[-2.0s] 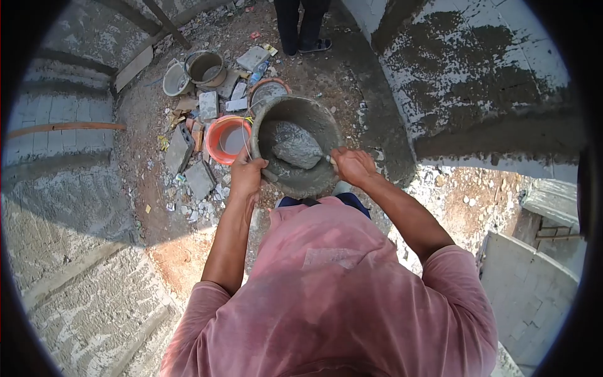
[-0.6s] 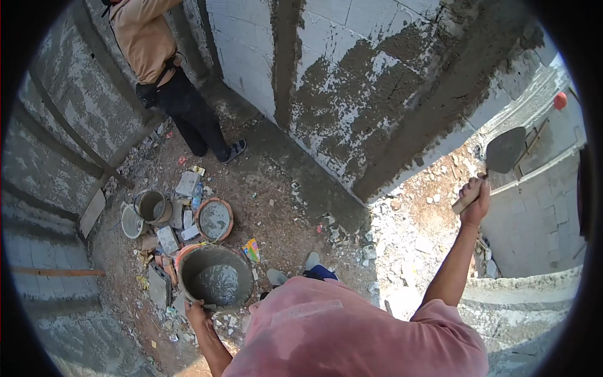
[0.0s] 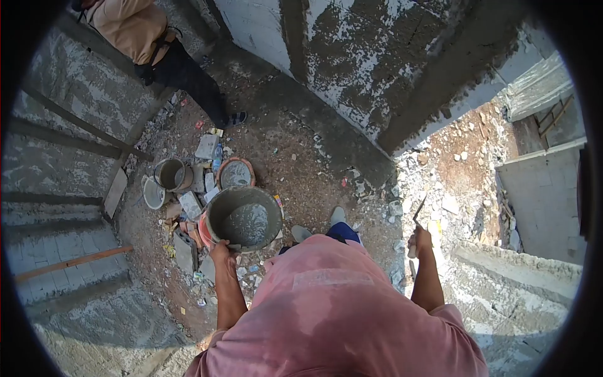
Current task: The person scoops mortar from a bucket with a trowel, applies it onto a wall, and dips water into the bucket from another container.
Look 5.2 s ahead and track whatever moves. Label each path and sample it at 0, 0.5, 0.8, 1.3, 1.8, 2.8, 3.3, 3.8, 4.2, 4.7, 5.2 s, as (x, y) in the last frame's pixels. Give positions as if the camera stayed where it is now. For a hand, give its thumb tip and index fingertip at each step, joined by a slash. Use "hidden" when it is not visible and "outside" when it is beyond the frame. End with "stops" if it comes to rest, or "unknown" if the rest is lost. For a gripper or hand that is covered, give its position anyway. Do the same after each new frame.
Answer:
mortar-coated bucket: (243, 219) (248, 249) (247, 280) (243, 277) (229, 231) (219, 225) (213, 225) (209, 234) (210, 226) (212, 182) (215, 117)
wooden-handled trowel: (416, 219) (393, 244) (401, 257) (370, 198) (230, 196) (223, 204) (221, 200) (219, 229) (219, 232) (224, 171) (235, 135)
left hand: (227, 242)/(221, 235) (241, 268)/(240, 268) (238, 294)/(237, 294) (228, 290)/(227, 291) (205, 245)/(205, 250) (191, 237)/(188, 240) (191, 240)/(187, 233) (187, 249)/(181, 238) (190, 241)/(186, 240) (189, 198)/(184, 205) (193, 134)/(188, 138)
right hand: (416, 228)/(413, 233) (391, 248)/(391, 251) (399, 260)/(399, 265) (371, 209)/(379, 206) (251, 199)/(249, 194) (234, 210)/(236, 208) (230, 205)/(232, 205) (229, 224)/(230, 220) (230, 230)/(233, 228) (236, 172)/(238, 172) (251, 129)/(247, 129)

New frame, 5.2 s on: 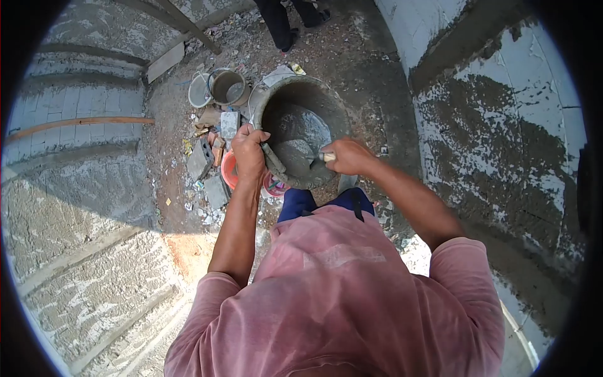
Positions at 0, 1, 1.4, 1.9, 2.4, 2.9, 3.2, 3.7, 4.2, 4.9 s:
mortar-coated bucket: (301, 131) (281, 116) (257, 127) (274, 97) (289, 98) (268, 109) (249, 102) (294, 37) outside outside
wooden-handled trowel: (311, 155) (470, 93) hidden (329, 84) (312, 122) hidden (531, 260) (492, 101) (403, 2) outside
left hand: (263, 134)/(254, 139) (242, 119)/(232, 120) (223, 129)/(215, 132) (240, 96)/(231, 101) (251, 94)/(242, 96) (229, 106)/(225, 101) (220, 98)/(215, 98) (265, 28)/(260, 26) outside outside
right hand: (332, 164)/(328, 156) (489, 108)/(487, 113) unknown

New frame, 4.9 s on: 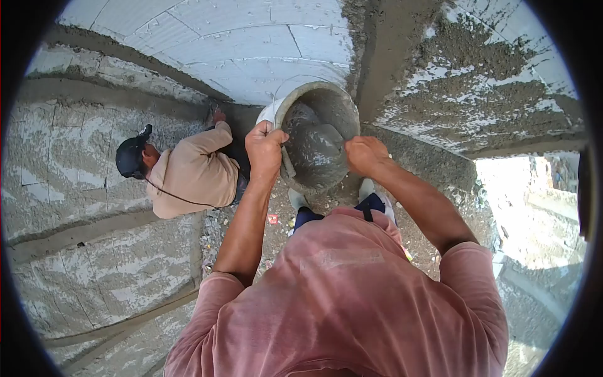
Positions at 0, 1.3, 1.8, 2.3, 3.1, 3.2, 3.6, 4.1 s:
mortar-coated bucket: (314, 137) (268, 152) (249, 143) (250, 147) (282, 157) (272, 159) (229, 154) (204, 151)
wooden-handled trowel: (337, 143) hidden (503, 114) (297, 159) (320, 220) (381, 294) hidden (336, 70)
left hand: (282, 134)/(274, 140) (232, 128)/(222, 126) (211, 127)/(206, 126) (235, 123)/(221, 124) (246, 127)/(237, 125) (238, 128)/(229, 126) (200, 133)/(192, 130) (184, 131)/(175, 131)
right hand: (350, 153)/(352, 150) outside/(508, 376) (469, 148)/(491, 144) (294, 181)/(306, 183) (302, 246)/(315, 225) (332, 303)/(363, 286) unknown

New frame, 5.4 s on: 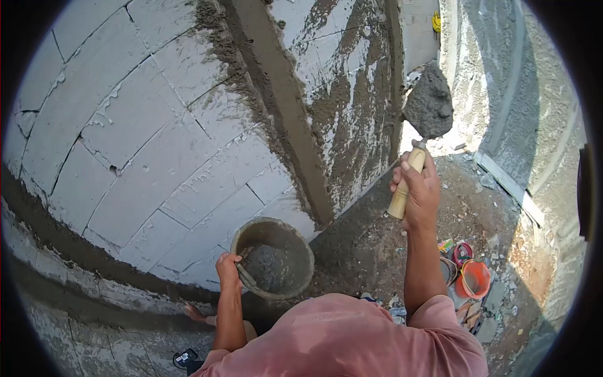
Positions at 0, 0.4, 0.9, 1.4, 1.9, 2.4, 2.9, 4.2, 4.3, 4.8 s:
mortar-coated bucket: (272, 257) (256, 282) (259, 277) (277, 245) (272, 247) (249, 272) (258, 270) (278, 236) stops
wooden-handled trowel: (421, 139) (539, 55) (322, 237) (292, 258) (326, 200) (476, 100) (278, 258) (286, 219) (291, 227) (288, 242)
left hand: (237, 257)/(230, 260) (228, 282)/(220, 286) (232, 279)/(225, 284) (255, 245)/(248, 251) (233, 250)/(228, 252) (216, 276)/(209, 277) (228, 271)/(219, 275) (252, 237)/(244, 245) (254, 236)/(246, 243) (244, 230)/(234, 233)
right hand: (407, 162)/(411, 149) (480, 22)/(501, 39) (330, 253)/(333, 244) (299, 262)/(303, 262) (345, 224)/(331, 211) (423, 85)/(443, 89) (301, 264)/(296, 257) (296, 243)/(298, 238) (299, 244)/(300, 239) (303, 249)/(304, 246)

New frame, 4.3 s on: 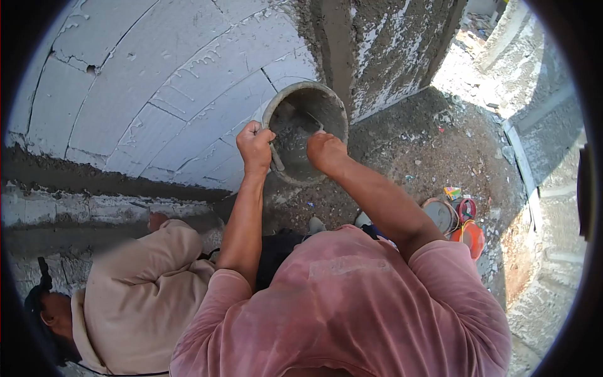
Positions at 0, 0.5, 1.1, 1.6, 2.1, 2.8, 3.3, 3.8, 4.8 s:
mortar-coated bucket: (303, 133) (300, 136) (303, 135) (295, 142) (289, 147) (289, 157) (297, 155) (298, 150) (292, 156)
wooden-handled trowel: (313, 127) (307, 145) (292, 119) (283, 124) (297, 152) (303, 153) (308, 135) (310, 184) (293, 145)
left hand: (267, 132)/(256, 141) (254, 124)/(241, 128) (260, 124)/(249, 128) (248, 129)/(238, 136) (248, 138)/(240, 144) (254, 154)/(245, 163) (264, 157)/(257, 165) (266, 150)/(257, 158) (255, 155)/(248, 162)
right hand: (319, 150)/(321, 143) (325, 156)/(326, 152) (307, 138)/(310, 133) (303, 151)/(305, 150) (318, 165)/(316, 163) (321, 174)/(322, 170) (325, 165)/(330, 158) (328, 185)/(331, 183) (310, 168)/(309, 169)

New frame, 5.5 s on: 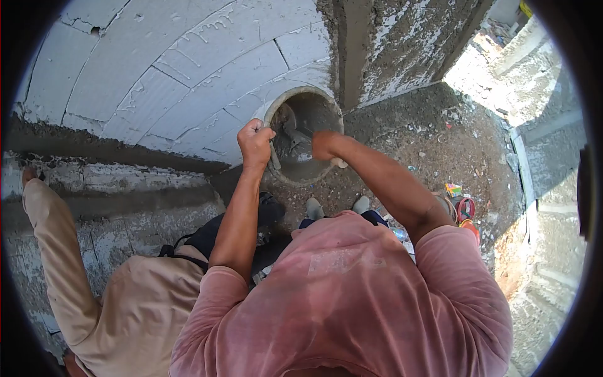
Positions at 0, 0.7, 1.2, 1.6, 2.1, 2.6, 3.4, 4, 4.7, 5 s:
mortar-coated bucket: (302, 135) (306, 128) (302, 117) (291, 108) (258, 146) (248, 154) (278, 121) (275, 115) hidden hidden
wooden-handled trowel: (307, 141) (318, 133) (308, 153) (333, 107) hidden hidden (302, 147) (294, 120) hidden hidden
left hand: (268, 129)/(258, 138) (274, 126)/(264, 134) (264, 113)/(254, 122) (244, 108)/(232, 115) (221, 149)/(219, 151) (213, 181)/(216, 181) (251, 117)/(239, 126) (221, 123)/(215, 127) unknown
right hand: (317, 149)/(321, 148) (334, 153)/(343, 151) (309, 165)/(312, 166) (347, 129)/(336, 127) unknown

